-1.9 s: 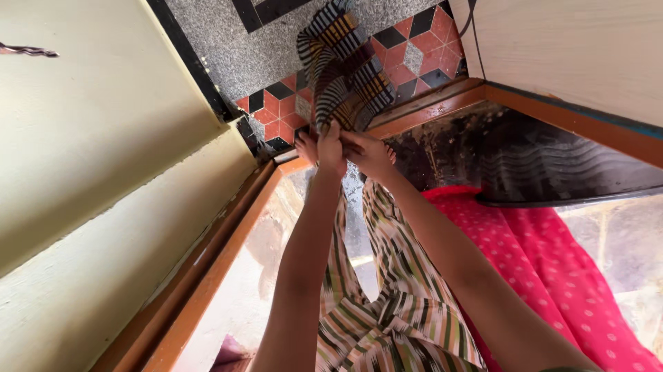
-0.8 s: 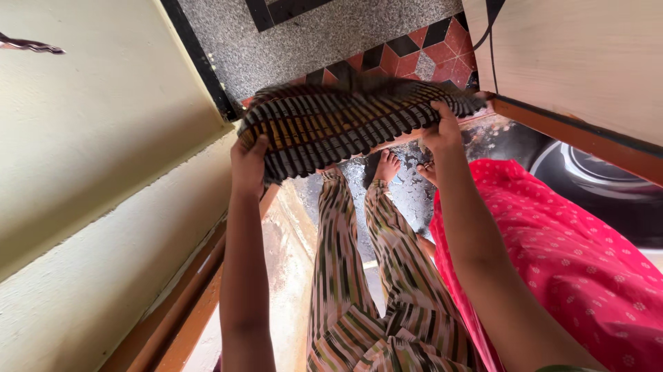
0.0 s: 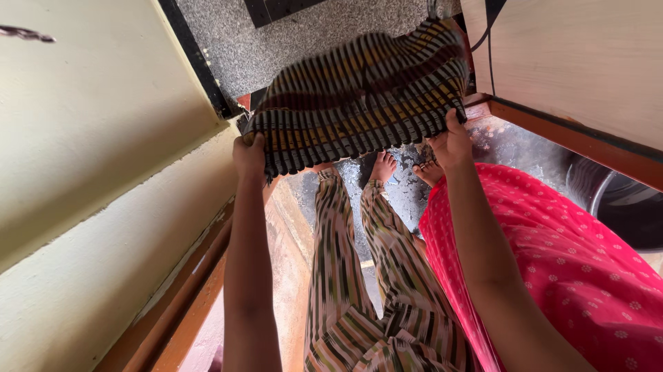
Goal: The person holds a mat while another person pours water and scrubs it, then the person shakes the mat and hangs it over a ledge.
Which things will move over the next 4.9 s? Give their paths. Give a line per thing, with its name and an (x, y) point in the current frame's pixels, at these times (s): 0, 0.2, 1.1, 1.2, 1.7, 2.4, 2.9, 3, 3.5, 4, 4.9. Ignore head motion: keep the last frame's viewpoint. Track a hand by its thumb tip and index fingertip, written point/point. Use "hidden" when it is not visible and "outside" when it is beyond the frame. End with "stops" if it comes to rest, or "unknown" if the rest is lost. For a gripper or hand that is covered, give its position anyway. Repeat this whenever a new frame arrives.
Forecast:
striped woven mat (blue, yellow, maroon): (360, 103) (359, 123) (358, 109) (360, 119) (352, 130) (348, 107) (364, 115) (367, 117) (382, 126) (407, 170) (440, 235)
left hand: (259, 135)/(255, 136) (255, 129)/(262, 132) (253, 129)/(257, 124) (254, 132)/(261, 127) (270, 134)/(270, 122) (382, 165)/(387, 144) (386, 186)/(389, 162) (382, 187)/(377, 155) (370, 185)/(371, 155) (400, 224)/(420, 194) (415, 229)/(422, 216)
right hand: (454, 109)/(439, 105) (458, 114)/(444, 110) (460, 107)/(446, 97) (461, 110)/(446, 101) (448, 123)/(439, 113) (379, 130)/(387, 102) (407, 151)/(405, 133) (406, 151)/(404, 132) (407, 164)/(420, 136) (428, 187)/(433, 170) (467, 285)/(488, 264)

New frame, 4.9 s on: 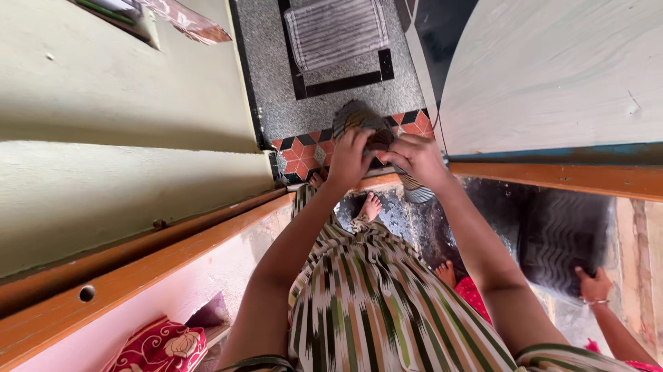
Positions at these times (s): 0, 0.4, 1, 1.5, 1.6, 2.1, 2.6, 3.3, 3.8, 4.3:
striped woven mat (blue, yellow, maroon): (375, 139) (393, 154) (350, 97) (290, 73) (292, 75) (422, 114) (362, 135) (370, 102) (397, 86) (414, 88)
left hand: (367, 148)/(368, 131) (375, 137)/(381, 124) (362, 70)/(358, 52) (181, 23)/(182, 16) (176, 60)/(179, 61) (385, 132)/(370, 106) (356, 110)/(359, 93) (315, 139)/(313, 115) (346, 127)/(325, 115) (329, 118)/(333, 108)
right hand: (385, 159)/(395, 153) (402, 150)/(409, 136) (389, 123)/(399, 117) (380, 60)/(377, 61) (411, 46)/(404, 43) (388, 80)/(380, 72) (394, 133)/(421, 112) (417, 44)/(426, 38) (409, 42)/(415, 39) (449, 29)/(457, 30)

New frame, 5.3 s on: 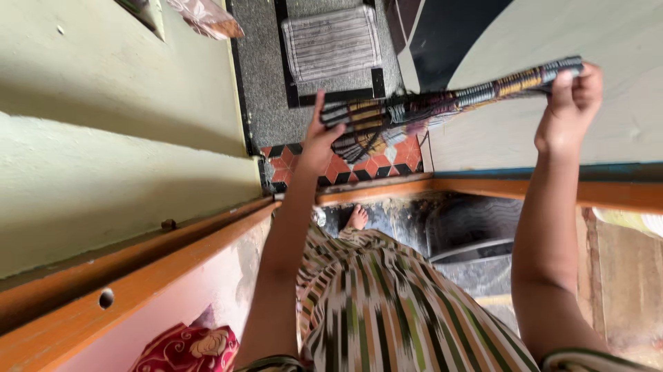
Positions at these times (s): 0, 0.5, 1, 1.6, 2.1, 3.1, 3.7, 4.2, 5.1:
striped woven mat (blue, yellow, maroon): (425, 109) (400, 117) (358, 136) (377, 130) (373, 134) (378, 140) (371, 141) (359, 132) (394, 139)
left hand: (342, 122)/(317, 88) (364, 102)/(347, 53) (362, 107)/(364, 61) (380, 111)/(381, 71) (356, 103)/(351, 63) (363, 111)/(355, 70) (375, 112)/(352, 70) (388, 149)/(396, 134) (358, 149)/(358, 133)
right hand: (564, 75)/(566, 76) (456, 125)/(483, 109) (406, 119)/(398, 106) (392, 142)/(408, 107) (405, 124)/(399, 109) (408, 139)/(407, 132) (400, 155)/(398, 138) (384, 144)/(376, 119) (456, 145)/(450, 128)

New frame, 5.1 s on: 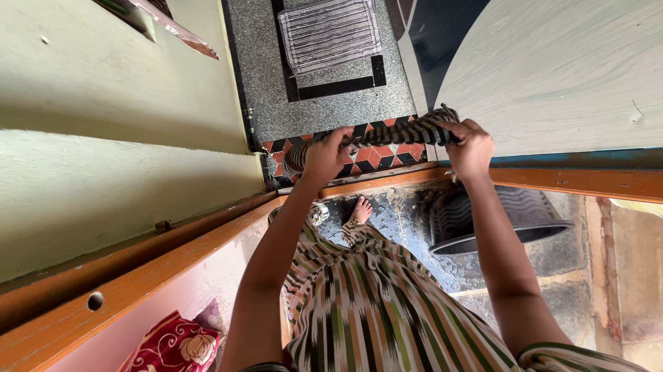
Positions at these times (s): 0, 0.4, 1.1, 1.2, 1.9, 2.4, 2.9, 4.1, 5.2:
striped woven mat (blue, yellow, maroon): (385, 135) (394, 146) (424, 138) (428, 136) (424, 137) (376, 109) (361, 130) (350, 148) (352, 150)
left hand: (350, 147)/(349, 130) (351, 144)/(345, 136) (348, 177)/(341, 173) (339, 171)/(333, 172) (301, 164)/(303, 169) (239, 118)/(232, 125) (240, 143)/(223, 136) (235, 145)/(222, 137) (240, 137)/(230, 127)
right hand: (449, 139)/(443, 122) (427, 130)/(423, 112) (476, 127)/(461, 111) (484, 123)/(469, 110) (518, 117)/(512, 99) (489, 96)/(488, 88) (481, 111)/(471, 109) (459, 115)/(455, 110) (461, 109)/(458, 102)

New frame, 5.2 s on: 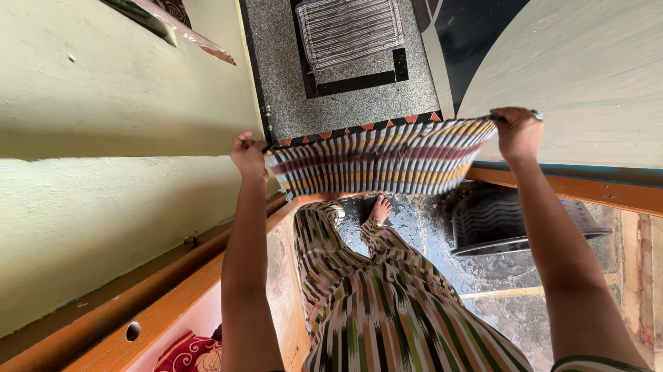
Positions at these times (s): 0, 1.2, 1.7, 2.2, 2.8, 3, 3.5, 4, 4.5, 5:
striped woven mat (blue, yellow, maroon): (378, 158) (387, 152) (377, 186) (372, 154) (367, 139) (372, 139) (369, 134) (374, 136) (368, 140) (367, 142)
left hand: (263, 143)/(252, 134) (277, 159)/(267, 146) (299, 193)/(297, 180) (293, 159)/(295, 145) (342, 162)/(343, 152) (343, 164)/(343, 152) (360, 162)/(357, 151) (352, 153)/(357, 161) (351, 149)/(331, 143) (352, 162)/(348, 147)
right hand: (497, 117)/(494, 109) (488, 155)/(484, 144) (460, 188)/(455, 178) (466, 166)/(462, 159) (376, 197)/(378, 188) (367, 194)/(376, 177) (358, 167)/(359, 147) (372, 154)/(364, 141) (370, 165)/(366, 156) (377, 177)/(374, 167)

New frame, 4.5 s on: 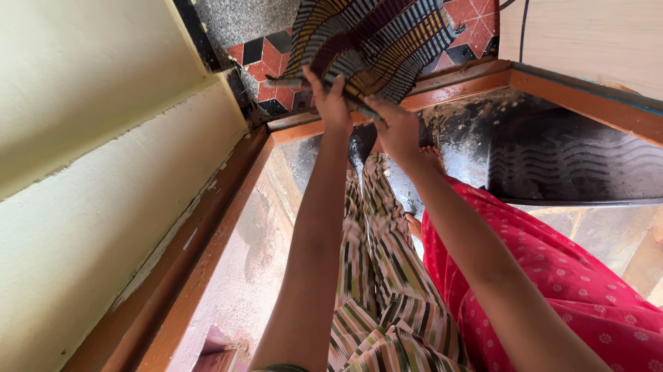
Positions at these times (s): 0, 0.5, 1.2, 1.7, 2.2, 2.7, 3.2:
striped woven mat (blue, yellow, maroon): (368, 50) (367, 52) outside (378, 28) (353, 20) stops
left hand: (340, 77)/(304, 65) (344, 94)/(334, 68) outside (293, 64)/(290, 24) (354, 117)/(355, 107) (384, 142)/(390, 127) (438, 165)/(473, 122)
right hand: (374, 112)/(368, 98) (386, 129)/(381, 114) (494, 86)/(504, 68) (345, 161)/(339, 140) (383, 134)/(376, 115) (444, 160)/(448, 148) (536, 352)/(468, 241)

